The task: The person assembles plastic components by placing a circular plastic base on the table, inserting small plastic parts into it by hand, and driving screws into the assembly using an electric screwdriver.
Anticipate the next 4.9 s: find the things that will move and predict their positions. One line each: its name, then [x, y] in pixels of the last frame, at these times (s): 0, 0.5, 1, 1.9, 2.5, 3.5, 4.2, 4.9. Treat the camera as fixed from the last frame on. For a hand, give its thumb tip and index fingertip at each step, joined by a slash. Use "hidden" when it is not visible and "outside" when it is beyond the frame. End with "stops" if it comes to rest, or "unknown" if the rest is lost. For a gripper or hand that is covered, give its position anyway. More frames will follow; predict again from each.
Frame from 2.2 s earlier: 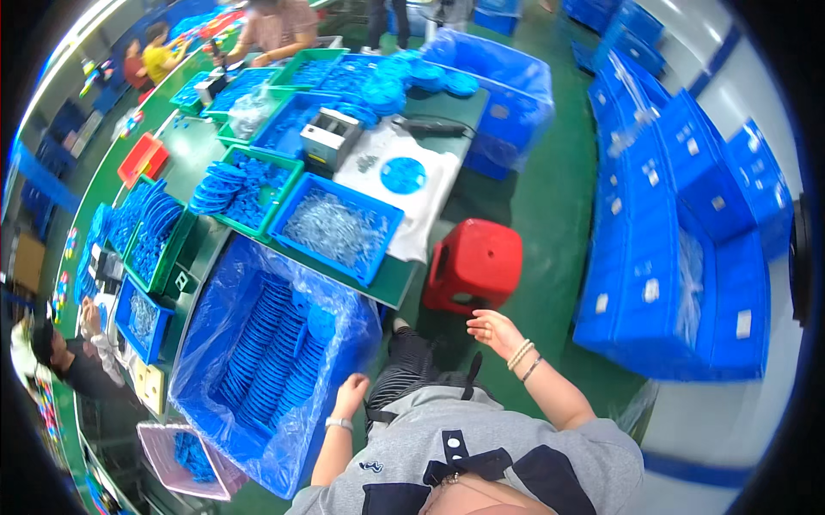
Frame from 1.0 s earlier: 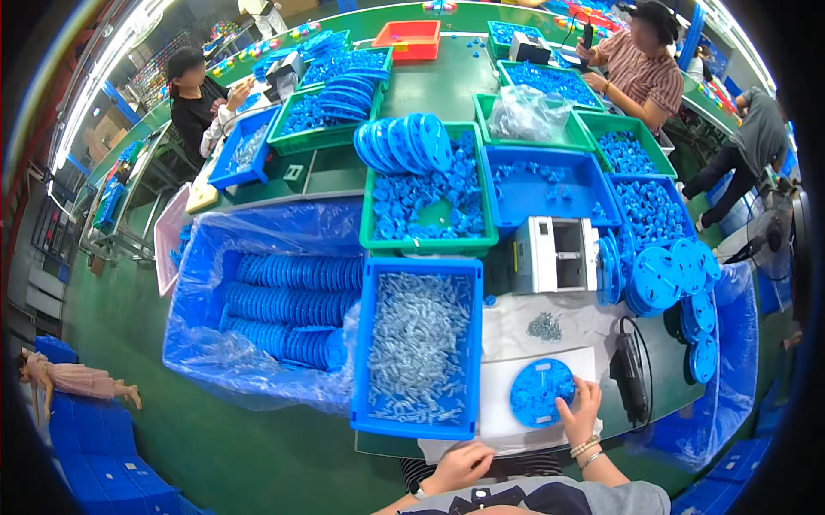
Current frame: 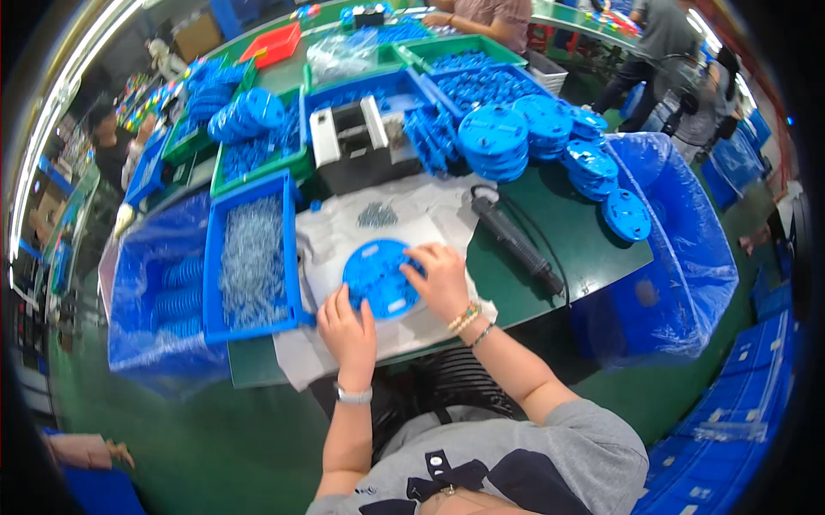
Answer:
round blue plastic base: [384, 278] [381, 282] [380, 279] [372, 277] [379, 281] [601, 197] [589, 151] [588, 154]
left hand: [366, 305]/[342, 286] [362, 297]/[350, 282] [357, 298]/[353, 283] [344, 292]/[330, 272] [355, 309]/[341, 286] [339, 309]/[341, 291] [342, 308]/[344, 292] [355, 304]/[354, 295]
right hand: [405, 270]/[407, 254] [411, 274]/[411, 254] [416, 284]/[413, 251] [408, 281]/[406, 258] [411, 290]/[413, 255] [620, 216]/[629, 210] [599, 161]/[608, 165] [515, 269]/[514, 264]

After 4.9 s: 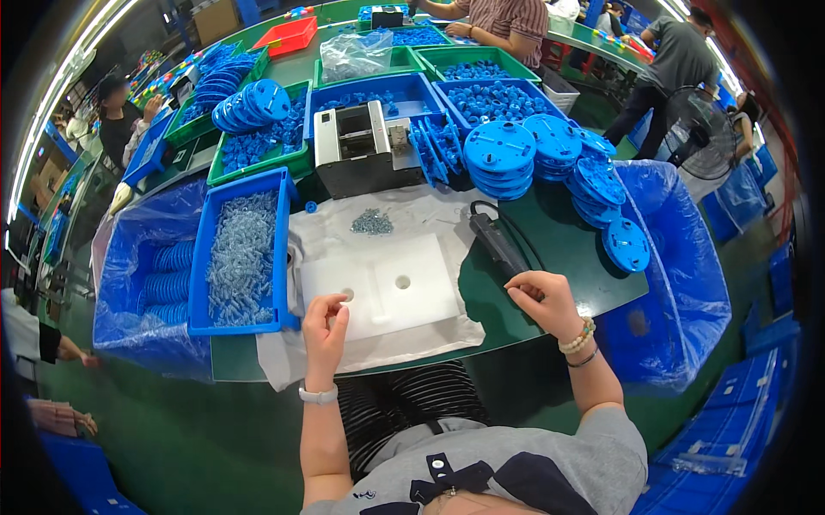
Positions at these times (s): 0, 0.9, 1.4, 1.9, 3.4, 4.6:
round blue plastic base: [268, 100] [268, 100] [268, 100] [268, 100] [268, 100] [258, 75]
left hand: [344, 310]/[344, 301] [336, 448]/[333, 445] [333, 427]/[335, 426] [346, 398]/[353, 396] [243, 133]/[243, 134] [248, 91]/[244, 96]
right hand: [511, 293]/[511, 288] [481, 408]/[482, 404] [514, 413]/[512, 407] [483, 396]/[481, 387] [472, 110]/[468, 103] [469, 87]/[472, 80]

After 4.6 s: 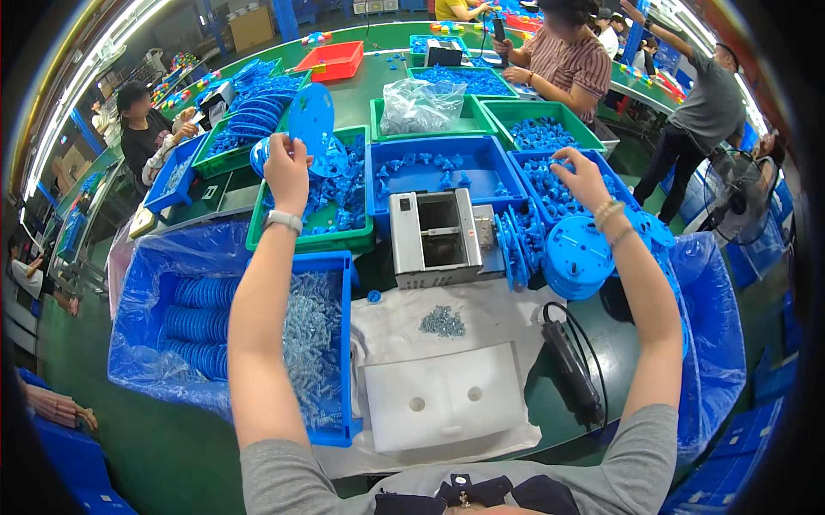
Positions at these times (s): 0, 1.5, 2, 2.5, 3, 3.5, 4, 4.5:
round blue plastic base: [311, 120] [443, 394] [424, 424] [421, 453] [449, 383] [445, 396] stops
small blue plastic wheel insert: hidden [492, 390] [505, 391] [467, 429] [470, 411] [478, 405] [448, 402] [418, 398]
small blue plastic wheel insert: hidden [509, 392] [521, 392] [482, 424] [489, 408] [497, 404] [489, 395] [481, 385]
left hand: [298, 139]/[293, 144] [435, 446]/[439, 438] [417, 443]/[420, 444] [382, 418]/[414, 424] [434, 421]/[422, 387] [428, 421]/[430, 400] [445, 433]/[443, 411] [418, 407]/[411, 387]
right hand: [553, 168]/[555, 158] [491, 401]/[491, 382] [503, 401]/[503, 383] [482, 429]/[460, 421] [473, 418]/[469, 403] [478, 417]/[476, 399] [448, 435]/[436, 424] [484, 400]/[482, 377]

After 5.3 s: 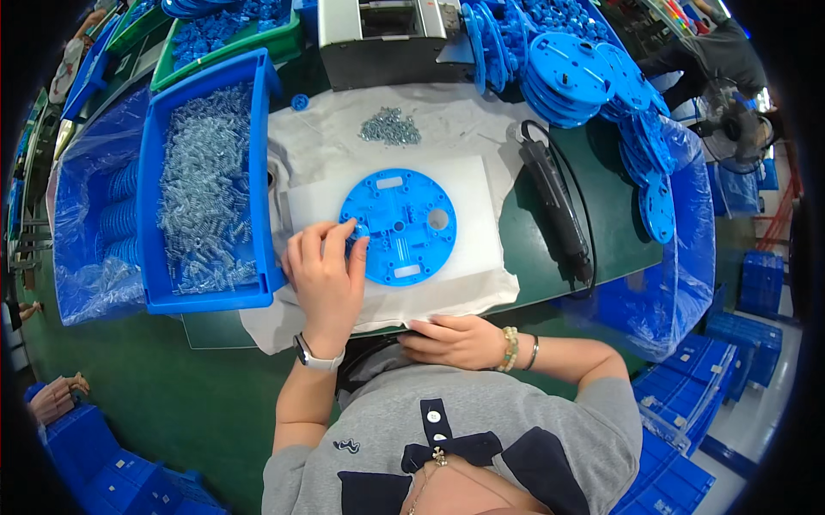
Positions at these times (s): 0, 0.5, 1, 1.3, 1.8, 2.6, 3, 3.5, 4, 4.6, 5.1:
left hand: [364, 240]/[351, 224] [333, 278]/[322, 260] [325, 366]/[329, 361] [346, 346]/[353, 343] [367, 348]/[367, 345] [319, 345]/[318, 337] [294, 350]/[295, 345] [258, 361]/[250, 356] [374, 267]/[352, 227] [372, 264]/[357, 230] [323, 317]/[321, 303]
right hand: [430, 352]/[406, 348] [364, 316]/[352, 296] [369, 275]/[361, 253] [372, 315]/[349, 294] [379, 356]/[353, 344] outside [508, 25]/[500, 17] outside [434, 239]/[430, 221] [448, 243]/[432, 216] [420, 214]/[410, 187]

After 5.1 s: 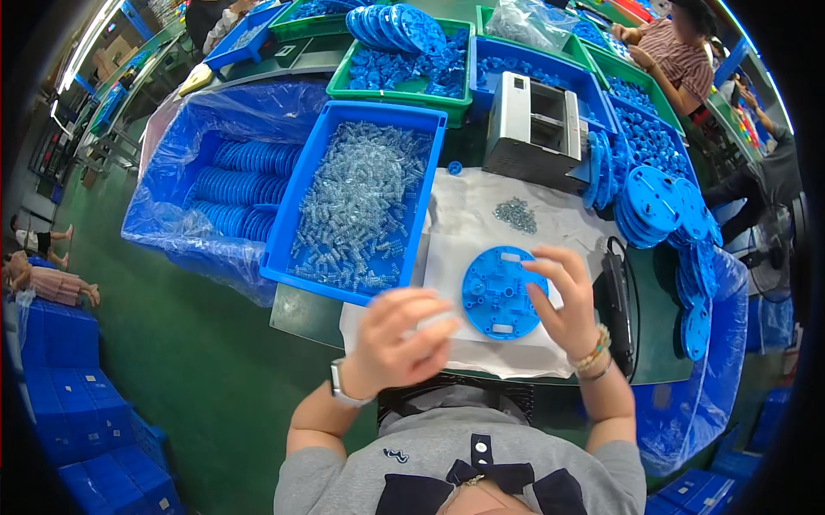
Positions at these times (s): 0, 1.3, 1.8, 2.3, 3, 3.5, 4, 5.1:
small metal spring: hidden [366, 233] [438, 279] [541, 283] [538, 290] stops
small metal spring: hidden [360, 237] [433, 285] [480, 290] [510, 316] [487, 306] [474, 286] [473, 287]
left hand: [441, 335]/[452, 321] [369, 246]/[358, 224] [430, 291]/[418, 259] [475, 296]/[469, 279] [505, 323]/[501, 304] [481, 314]/[470, 304] [364, 271]/[360, 261] [422, 102]/[424, 94]
right hand: [531, 284]/[533, 261] [380, 265]/[368, 233] [447, 298]/[434, 278] [535, 292]/[538, 277] [505, 327]/[508, 298] [496, 316]/[495, 300] [477, 294]/[480, 287] [589, 114]/[582, 109]

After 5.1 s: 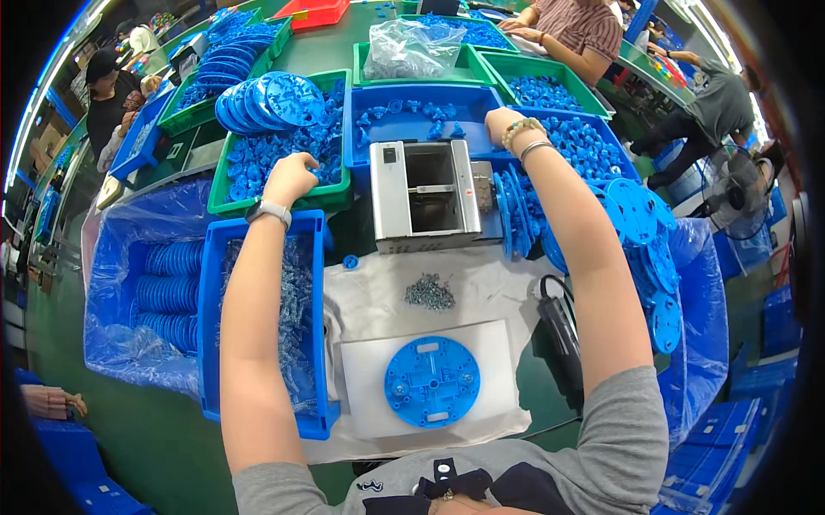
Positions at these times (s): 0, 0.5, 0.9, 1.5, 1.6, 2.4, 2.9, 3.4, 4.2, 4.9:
black electric screwdriver: [563, 341] [563, 341] [563, 341] [563, 341] [563, 341] [563, 341] [563, 341] [563, 341] [585, 343] [640, 279]
small blue plastic cap: hidden [506, 148] [542, 350] [482, 375] [470, 370] stops
small blue plastic cap: hidden [290, 146] [394, 427] [381, 409] [381, 407] [398, 395] [397, 385] stops
left hand: [312, 180]/[313, 168] [303, 150]/[291, 137] [386, 421]/[410, 415] [381, 412]/[376, 397] [385, 410]/[377, 395] [404, 403]/[398, 390] [404, 392]/[398, 382] [398, 386]/[399, 376] [400, 387]/[400, 373] [403, 391]/[402, 377]
right hand: [499, 134]/[491, 130] [509, 164]/[498, 142] [550, 345]/[550, 333] [486, 378]/[486, 366] [473, 378]/[476, 368] [466, 378]/[473, 371] [466, 381]/[470, 370] [525, 383]/[532, 377] [572, 363]/[577, 340] [680, 308]/[647, 239]

